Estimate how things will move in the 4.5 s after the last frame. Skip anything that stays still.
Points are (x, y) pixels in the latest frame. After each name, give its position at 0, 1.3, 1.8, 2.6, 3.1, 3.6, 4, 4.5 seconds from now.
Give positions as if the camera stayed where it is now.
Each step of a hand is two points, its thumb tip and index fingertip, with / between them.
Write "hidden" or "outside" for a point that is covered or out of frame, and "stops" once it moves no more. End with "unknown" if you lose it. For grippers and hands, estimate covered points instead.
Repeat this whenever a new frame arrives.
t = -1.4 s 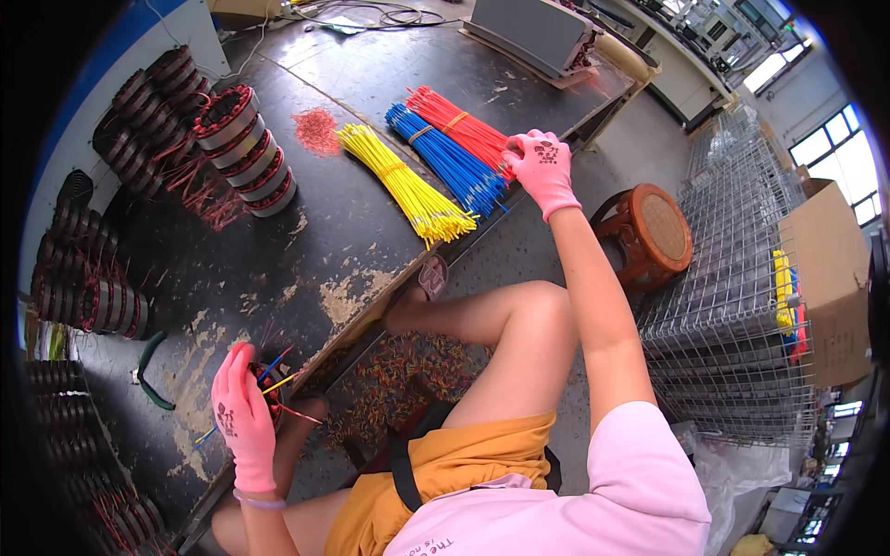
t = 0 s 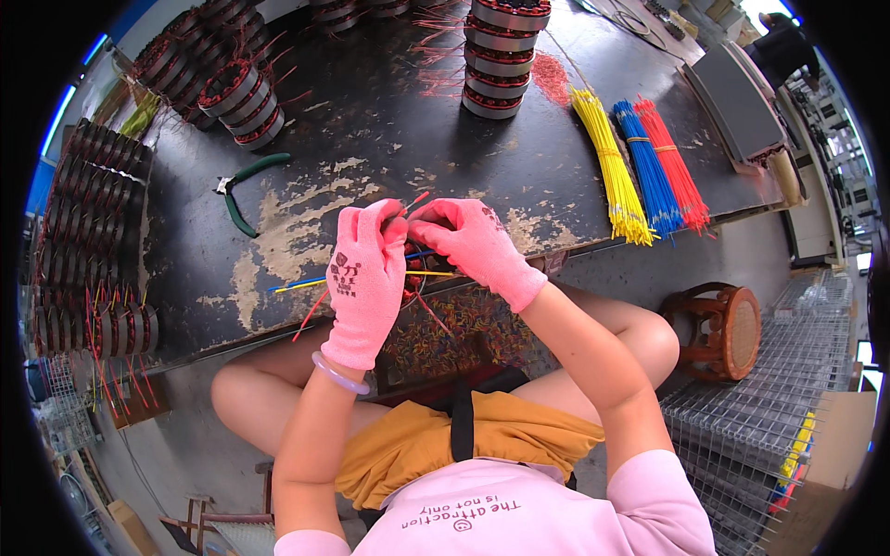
single red lead wire: (317, 306) (307, 284) (318, 289) (320, 280) stops
left hand: (397, 227)/(393, 204) (416, 247)/(413, 241) (422, 258)/(423, 247) (426, 260)/(429, 253) (429, 259)/(431, 253) (432, 259)/(432, 254) (429, 258)/(432, 250) (424, 263)/(430, 256)
right hand: (415, 230)/(414, 229) (442, 235)/(437, 228) (436, 232)/(435, 235) (453, 256)/(452, 238) (449, 264)/(454, 244) (451, 251)/(454, 258) (452, 257)/(454, 238) (464, 282)/(488, 264)

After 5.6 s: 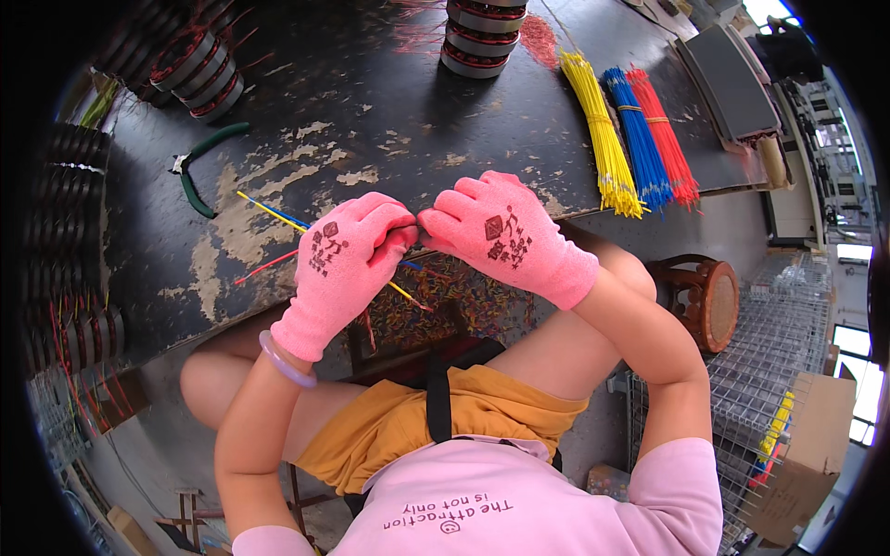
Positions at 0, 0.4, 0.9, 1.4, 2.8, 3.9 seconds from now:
motor stator with red windings and lead wires: hidden hidden hidden (355, 251) (321, 215) (320, 215)
single red lead wire: (284, 259) (284, 260) (266, 266) (379, 229) (342, 201) (320, 204)
green-handled cutting pliers: (195, 163) (195, 163) (195, 163) (195, 163) (470, 228) (456, 218)
left hand: (403, 237)/(404, 230) (401, 237)/(403, 231) (378, 234)/(388, 209) (360, 297)/(368, 207) (321, 264)/(327, 174) (332, 261)/(304, 175)
right hand: (433, 234)/(431, 221) (436, 232)/(444, 205) (410, 222)/(415, 214) (386, 165)/(396, 166) (475, 232)/(452, 247) (462, 217)/(449, 244)

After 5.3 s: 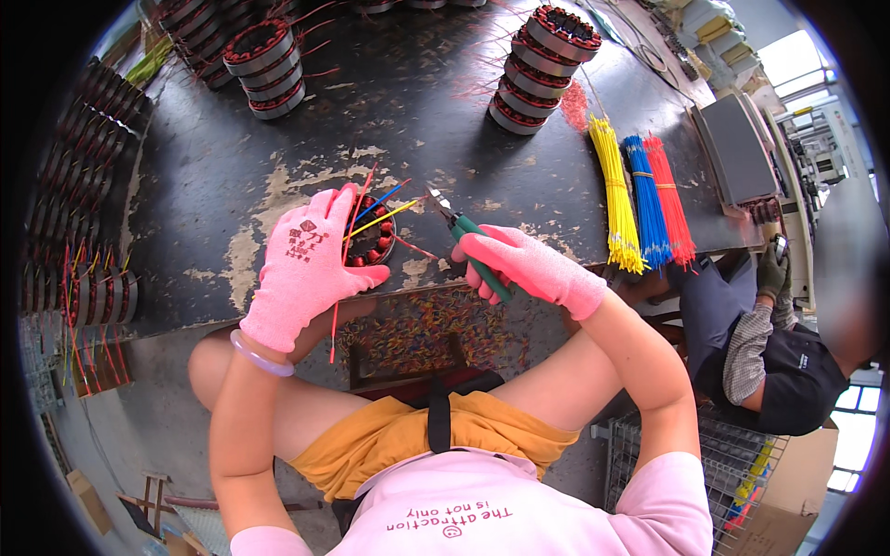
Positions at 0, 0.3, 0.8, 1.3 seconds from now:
motor stator with red windings and lead wires: (357, 232) (349, 226) (346, 225) (340, 227)
single red lead wire: (349, 232) (344, 248) (334, 251) (330, 249)
green-handled cutting pliers: (466, 236) (483, 243) (454, 250) (465, 237)
left hand: (373, 269)/(346, 186) (379, 255)/(322, 196) (364, 267)/(321, 191) (361, 263)/(312, 200)
right hand: (460, 237)/(457, 263) (486, 236)/(459, 264) (454, 239)/(433, 274) (465, 230)/(454, 257)

